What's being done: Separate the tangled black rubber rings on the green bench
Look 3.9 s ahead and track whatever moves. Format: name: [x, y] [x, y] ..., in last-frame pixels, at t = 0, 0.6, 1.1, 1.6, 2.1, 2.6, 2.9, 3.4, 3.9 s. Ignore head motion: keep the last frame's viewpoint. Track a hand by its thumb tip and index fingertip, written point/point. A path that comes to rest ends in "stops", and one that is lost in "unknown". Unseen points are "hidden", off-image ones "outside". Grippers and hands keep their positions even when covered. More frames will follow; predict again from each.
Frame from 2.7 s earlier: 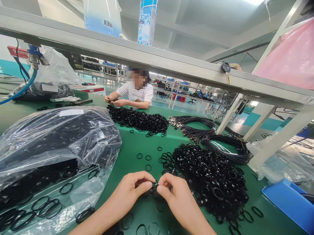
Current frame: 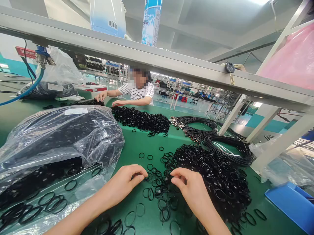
small tangle of black rubber rings: hidden hidden hidden [119, 229] [152, 186] [155, 178] hidden hidden hidden
left hand: [144, 175]/[148, 180] [146, 176]/[150, 182] [144, 173]/[148, 179] [144, 171]/[147, 174] [155, 178]/[157, 184] [151, 175]/[153, 175] [151, 174]/[156, 171] [155, 185]/[157, 185] [146, 178]/[156, 171]
right hand: [174, 179]/[170, 178] [172, 176]/[167, 172] [186, 176]/[172, 169] [121, 230]/[120, 230] [159, 187]/[160, 184] [163, 180]/[160, 179] [164, 182]/[160, 179] [161, 188]/[158, 193] [169, 182]/[173, 194]

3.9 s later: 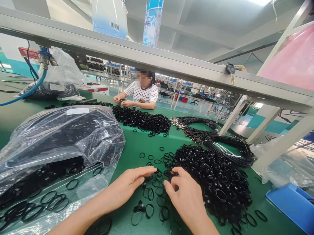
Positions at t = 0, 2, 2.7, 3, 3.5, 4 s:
left hand: [146, 178]/[157, 171] [146, 174]/[151, 177] [157, 184]/[157, 186] [156, 179]/[152, 184] [155, 181]/[156, 185] [152, 178]/[154, 182]

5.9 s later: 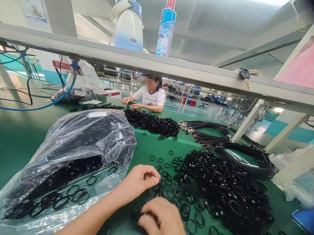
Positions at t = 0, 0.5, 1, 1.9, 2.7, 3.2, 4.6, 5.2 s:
clump of tangled black rubber rings: [141, 215] [161, 184] [165, 185] [159, 182] [160, 183] [152, 180] [159, 187] [160, 189]
left hand: [160, 179]/[161, 184] [163, 172]/[163, 178] [170, 184]/[167, 190] [168, 185]/[164, 183] [170, 186]/[168, 185] [165, 178]/[161, 185] [169, 186]/[167, 192] [162, 191]/[164, 197]
right hand: [139, 218]/[138, 220] [166, 189]/[166, 185] [169, 186]/[165, 182] [168, 189]/[167, 186] [171, 184]/[169, 182] [177, 179]/[174, 179] [168, 190]/[169, 194] [173, 192]/[170, 198]

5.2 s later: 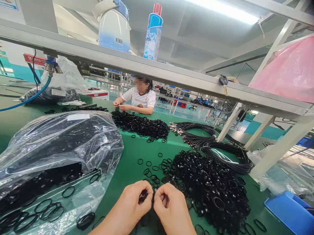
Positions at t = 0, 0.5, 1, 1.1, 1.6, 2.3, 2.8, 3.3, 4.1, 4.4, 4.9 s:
clump of tangled black rubber rings: [146, 195] [145, 194] [138, 186] [138, 185] [152, 190] [147, 194] [149, 193] [149, 191] [150, 196] [150, 194] [151, 193]
left hand: [149, 196]/[151, 202] [151, 194]/[149, 201] [146, 185]/[144, 191] [146, 184]/[143, 190] [152, 186]/[155, 185] [158, 193]/[155, 195] [155, 190]/[151, 193] [151, 179]/[156, 181] [154, 194]/[155, 191] [152, 192]/[153, 188] [153, 194]/[154, 187]
right hand: [160, 196]/[157, 203] [158, 195]/[155, 202] [173, 183]/[172, 189] [175, 182]/[173, 187] [159, 197]/[157, 199] [160, 195]/[154, 198] [157, 197]/[154, 195] [178, 190]/[163, 184] [167, 188]/[164, 191] [170, 183]/[166, 186] [160, 195]/[157, 197]

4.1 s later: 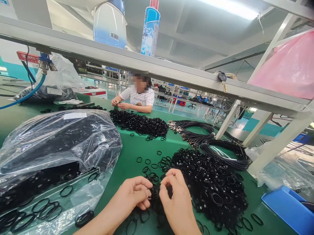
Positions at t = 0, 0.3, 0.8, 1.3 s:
right hand: [166, 186]/[162, 189] [169, 181]/[165, 183] [159, 193]/[156, 195] [160, 196]/[156, 201]

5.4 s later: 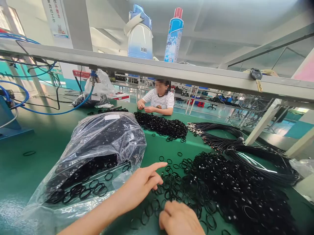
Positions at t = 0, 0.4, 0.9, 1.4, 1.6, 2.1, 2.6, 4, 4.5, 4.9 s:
large handful of black rubber rings: hidden hidden hidden hidden hidden hidden [89, 164] [128, 179] [149, 192] [159, 213]
left hand: [158, 177]/[167, 169] [134, 176]/[139, 174] [98, 183]/[99, 166] unknown

